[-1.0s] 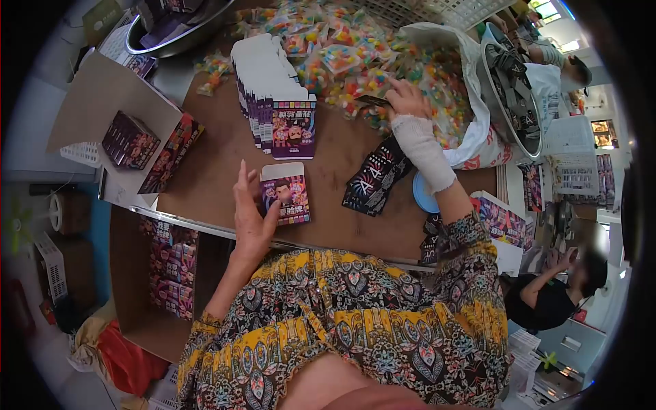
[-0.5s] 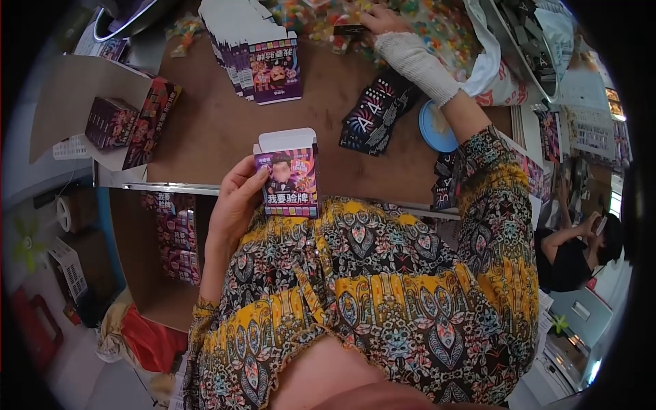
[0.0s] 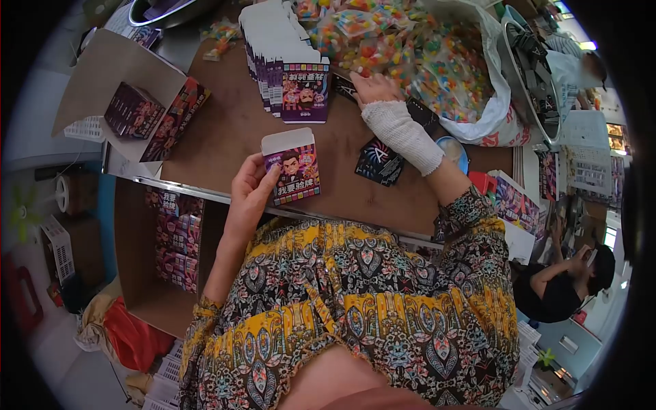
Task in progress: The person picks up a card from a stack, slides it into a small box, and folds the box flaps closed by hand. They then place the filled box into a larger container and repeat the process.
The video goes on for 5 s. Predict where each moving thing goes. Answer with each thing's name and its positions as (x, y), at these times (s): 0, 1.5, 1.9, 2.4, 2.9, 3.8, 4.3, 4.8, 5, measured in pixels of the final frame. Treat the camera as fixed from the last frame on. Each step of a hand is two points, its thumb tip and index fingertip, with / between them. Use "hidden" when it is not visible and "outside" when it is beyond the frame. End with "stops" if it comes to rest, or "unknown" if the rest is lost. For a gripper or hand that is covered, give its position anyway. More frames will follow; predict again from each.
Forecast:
small purple printed card box: (292, 172) (323, 206) (322, 208) (322, 210) (322, 213) (308, 200) (223, 161) stops
small purple printed card box: (305, 92) (305, 92) (305, 92) (305, 92) (305, 92) (305, 92) (305, 92) (308, 92) (314, 113)
left hand: (276, 166)/(278, 153) (312, 189)/(314, 164) (302, 197)/(304, 180) (308, 199)/(315, 188) (294, 194)/(296, 183) (280, 178)/(282, 177) (278, 119)/(264, 121) (295, 106)/(270, 101) (292, 107)/(283, 98)
right hand: (360, 96)/(357, 81) (330, 178)/(328, 168) (340, 187)/(344, 178) (338, 185)/(339, 180) (343, 183)/(341, 171) (347, 189)/(341, 175) (442, 162)/(448, 155) (321, 93)/(332, 92) (335, 112)/(341, 111)

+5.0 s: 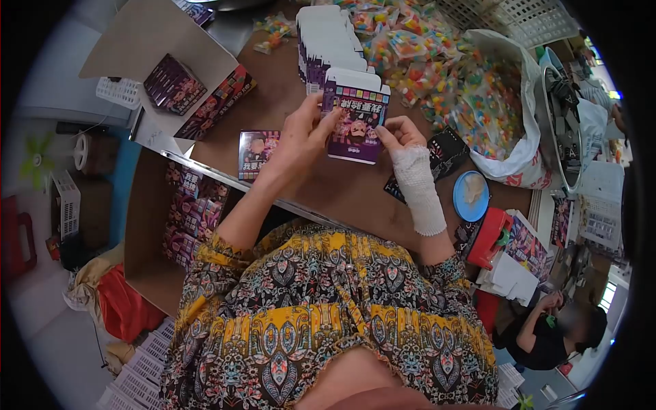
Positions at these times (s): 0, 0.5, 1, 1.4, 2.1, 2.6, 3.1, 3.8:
small purple printed card box: (358, 125) (358, 214) (381, 176) (346, 194) (340, 233) (339, 229) (363, 220) (412, 237)
left hand: (340, 114)/(331, 105) (336, 195)/(337, 177) (333, 205)/(337, 190) (322, 183)/(330, 181) (315, 204)/(318, 193) (329, 200)/(328, 197) (328, 214)/(354, 187) (372, 231)/(400, 221)
right hand: (378, 128)/(383, 128) (361, 173)/(367, 158) (329, 178)/(326, 148) (359, 182)/(378, 156) (361, 210)/(356, 200) (365, 201)/(360, 195) (383, 195)/(376, 193) (429, 192)/(433, 174)

